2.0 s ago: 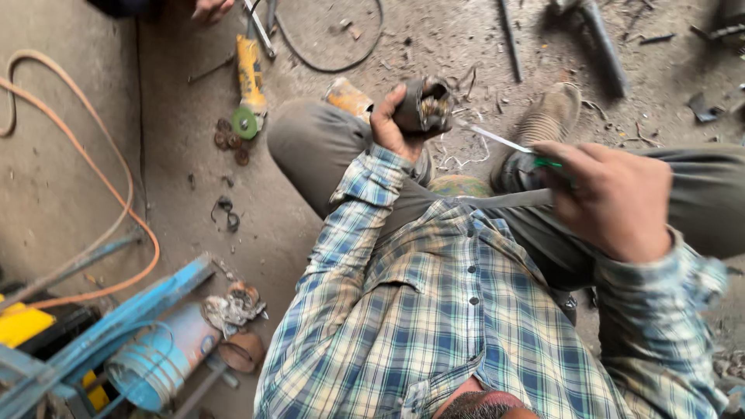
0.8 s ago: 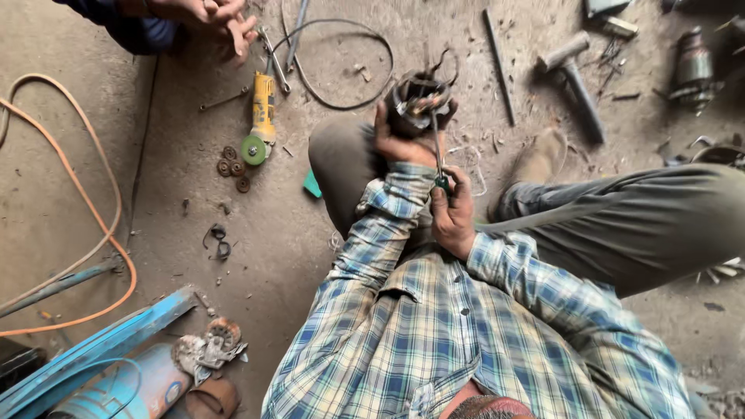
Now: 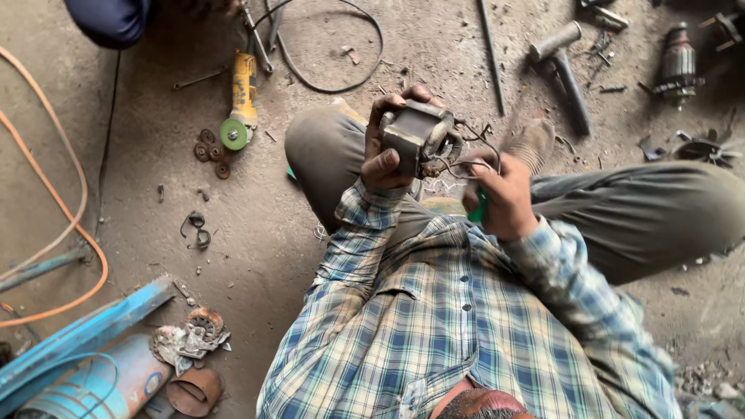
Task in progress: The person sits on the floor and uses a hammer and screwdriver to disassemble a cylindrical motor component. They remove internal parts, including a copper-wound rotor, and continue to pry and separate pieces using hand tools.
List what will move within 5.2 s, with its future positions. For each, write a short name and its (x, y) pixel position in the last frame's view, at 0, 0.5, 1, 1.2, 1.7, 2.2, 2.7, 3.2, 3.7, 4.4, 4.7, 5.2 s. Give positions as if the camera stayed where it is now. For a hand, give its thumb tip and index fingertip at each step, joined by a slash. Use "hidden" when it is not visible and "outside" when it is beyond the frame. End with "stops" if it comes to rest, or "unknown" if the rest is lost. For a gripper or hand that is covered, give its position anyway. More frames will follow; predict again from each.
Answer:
cylindrical motor stator with copper windings: (418, 139) (434, 140) (440, 147) (443, 148) (419, 139) (431, 136) (426, 122) (424, 134) (431, 131) (444, 143) (428, 132) (423, 141)
green-handled screwdriver: (491, 163) (506, 126) (468, 171) (470, 182) (484, 169) (470, 152) (471, 136) (480, 140) (470, 122) (478, 153) (545, 115) (531, 154)
left hand: (393, 158)/(401, 102) (412, 159)/(426, 96) (413, 133)/(431, 114) (406, 126)/(432, 107) (384, 110)/(409, 101) (397, 110)/(419, 96) (389, 106)/(406, 91) (384, 114)/(405, 92) (411, 132)/(413, 106) (406, 125)/(429, 103) (394, 114)/(431, 101) (390, 136)/(421, 114)
right hand: (479, 168)/(472, 170) (464, 153)/(465, 141) (451, 175)/(459, 168) (457, 181)/(466, 164) (499, 184)/(496, 167) (470, 153)/(474, 161) (473, 141)/(483, 154) (460, 139)/(460, 129) (420, 162)/(450, 120) (453, 158)/(463, 139) (512, 126)/(513, 116) (527, 187)/(530, 164)

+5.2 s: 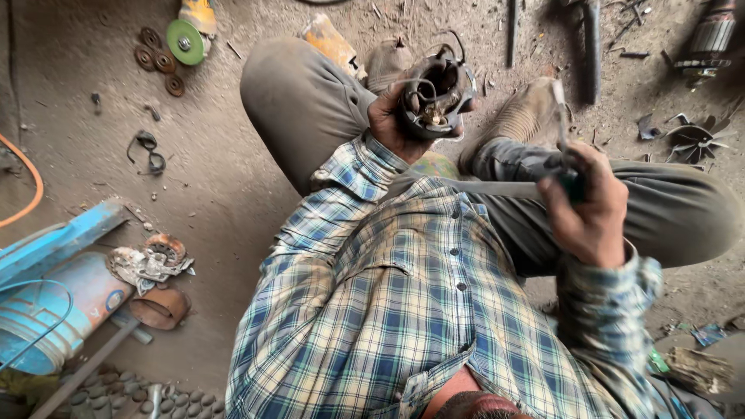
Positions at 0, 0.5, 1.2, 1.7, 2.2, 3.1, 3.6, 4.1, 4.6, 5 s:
cylindrical motor stator with copper windings: (436, 98) (448, 129) (442, 129) (438, 133) (437, 119) (448, 113) (439, 107) (437, 104) (409, 105) (434, 83)
green-handled screwdriver: (563, 142) (530, 187) (510, 185) (493, 191) (625, 168) (526, 97) (508, 146) (492, 145) (470, 155) (486, 136)
left hand: (397, 84)/(440, 60) (423, 110)/(446, 93) (422, 111)/(441, 93) (420, 119)/(439, 98) (409, 100)/(434, 91) (420, 90)/(463, 109) (415, 91)/(446, 94) (421, 107)/(443, 92) (395, 94)/(398, 77) (424, 83)/(439, 53)
right hand: (547, 179)/(559, 154) (558, 209)/(558, 187) (530, 202)/(532, 180) (513, 204)/(513, 188) (594, 181)/(610, 159) (525, 129)/(533, 111) (521, 179)/(531, 162) (507, 190)/(509, 160) (486, 176)/(475, 159) (496, 190)/(503, 144)

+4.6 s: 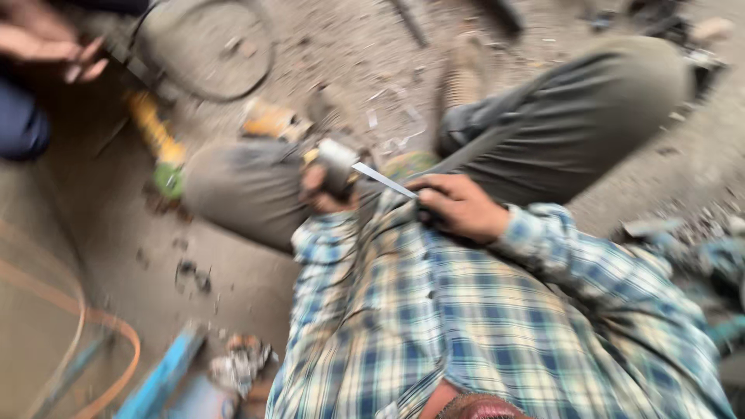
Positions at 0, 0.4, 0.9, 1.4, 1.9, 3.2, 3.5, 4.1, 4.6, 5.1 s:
cylindrical motor stator with copper windings: (335, 168) (330, 152) (353, 166) (356, 154) (372, 108) (365, 51) (360, 47) (360, 51) (350, 51) (353, 62)
green-handled screwdriver: (396, 186) (392, 166) (414, 160) (417, 143) (410, 82) (396, 39) (398, 45) (401, 77) (407, 55) (395, 74)
left hand: (316, 170)/(313, 152) (318, 161)/(320, 126) (338, 161)/(345, 138) (330, 148)/(361, 134) (339, 86)/(370, 88) (349, 32)/(354, 43) (347, 28)/(350, 31) (357, 38)/(358, 40) (335, 31)/(343, 32) (333, 39)/(344, 44)
right hand: (420, 196)/(404, 185) (437, 201)/(415, 163) (460, 174)/(432, 147) (449, 155)/(430, 133) (438, 77)/(447, 69) (414, 29)/(410, 22) (419, 39)/(410, 29) (419, 76)/(405, 59) (421, 49)/(417, 38) (408, 66)/(408, 58)

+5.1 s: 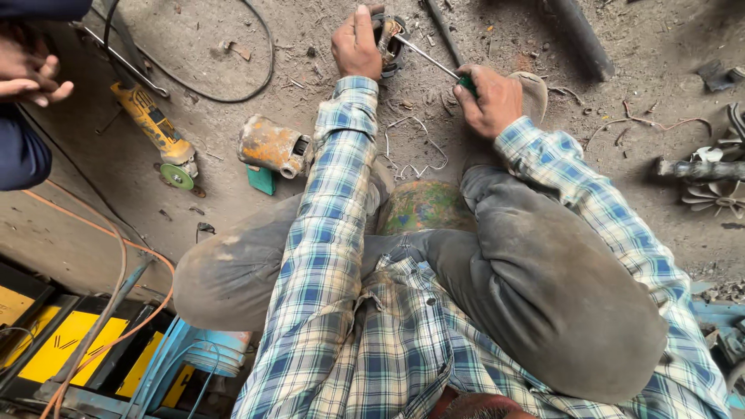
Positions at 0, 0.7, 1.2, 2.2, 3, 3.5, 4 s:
cylindrical motor stator with copper windings: (387, 43) (389, 30) (384, 37) (381, 31) (383, 39) (384, 49) (388, 59)
green-handled screwdriver: (442, 68) (438, 48) (434, 62) (431, 53) (453, 62) (525, 23) (525, 23)
long dark metal rod: (443, 31) (443, 31) (443, 31) (443, 31) (443, 31) (443, 24) (498, 28)
left hand: (361, 7)/(379, 5) outside outside outside outside (349, 17)/(375, 21) (408, 81)/(353, 34)
right hand: (459, 85)/(462, 70) (455, 77)/(457, 59) (450, 90)/(452, 72) (448, 76)/(450, 66) (471, 85)/(478, 83) (436, 79)/(460, 47) (506, 81)/(519, 73)

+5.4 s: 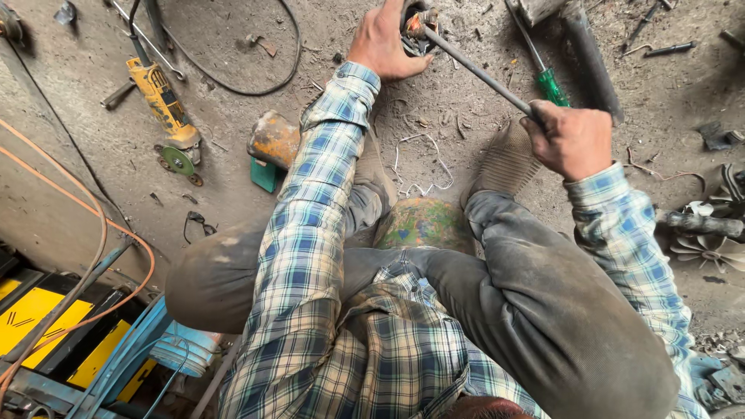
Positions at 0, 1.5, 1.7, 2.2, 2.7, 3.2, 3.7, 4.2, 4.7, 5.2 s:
cylindrical motor stator with copper windings: (417, 28) (405, 49) (391, 90) (386, 327) (303, 376) (280, 334) (272, 324) (241, 291) (168, 363) (226, 300)
long dark metal rod: (485, 78) (468, 109) (478, 127) (457, 331) (434, 370) (437, 303) (412, 277) (361, 273) (430, 335) outside
left hand: (426, 56)/outside (415, 75)/(413, 15) (395, 95)/(402, 55) (371, 328)/(394, 306) (331, 388)/(282, 364) (314, 349)/(259, 328) (311, 344)/(254, 317) (259, 308)/(205, 267) (148, 368)/(129, 341) (154, 320)/(216, 261)
right hand: (520, 121)/(531, 113) (493, 161)/(493, 151) (523, 190)/(531, 168) (506, 367)/(496, 334) outside/(488, 415) (481, 370)/(477, 355) (428, 322)/(427, 314) (401, 329)/(394, 320) outside (524, 416)/(525, 410)

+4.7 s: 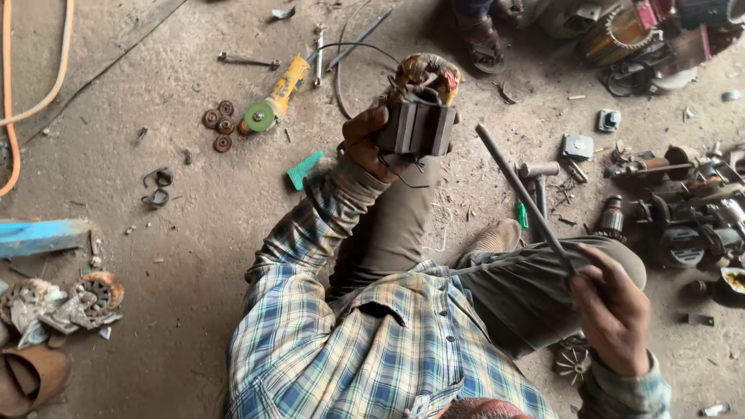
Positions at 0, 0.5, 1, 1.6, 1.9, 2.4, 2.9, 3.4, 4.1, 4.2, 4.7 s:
cylindrical motor stator with copper windings: (419, 112) (472, 110) (475, 148) (473, 155) (481, 148) (487, 137) (484, 138) (474, 119) (472, 119) (479, 119) (490, 121)
long dark metal rod: (527, 201) (622, 236) (556, 218) (556, 196) (562, 220) (531, 156) (522, 164) (552, 167) (633, 273) (643, 288) (632, 240)
left hand: (382, 110)/(426, 80) (459, 82)/(490, 90) (448, 124)/(485, 131) (454, 127)/(483, 128) (460, 126)/(483, 127) (471, 114)/(501, 121) (476, 108)/(504, 113) (461, 91)/(478, 96) (448, 92)/(471, 96) (454, 94)/(474, 98) (470, 101)/(491, 104)
right hand: (575, 278)/(576, 250) (571, 252)/(576, 237) (558, 207)/(556, 196) (565, 186)/(562, 186) (565, 203)/(557, 201) (534, 191)/(537, 185) (539, 181)/(534, 184) (547, 205)/(555, 189) (726, 393)/(686, 362) (712, 414)/(685, 387) (692, 280)/(663, 261)

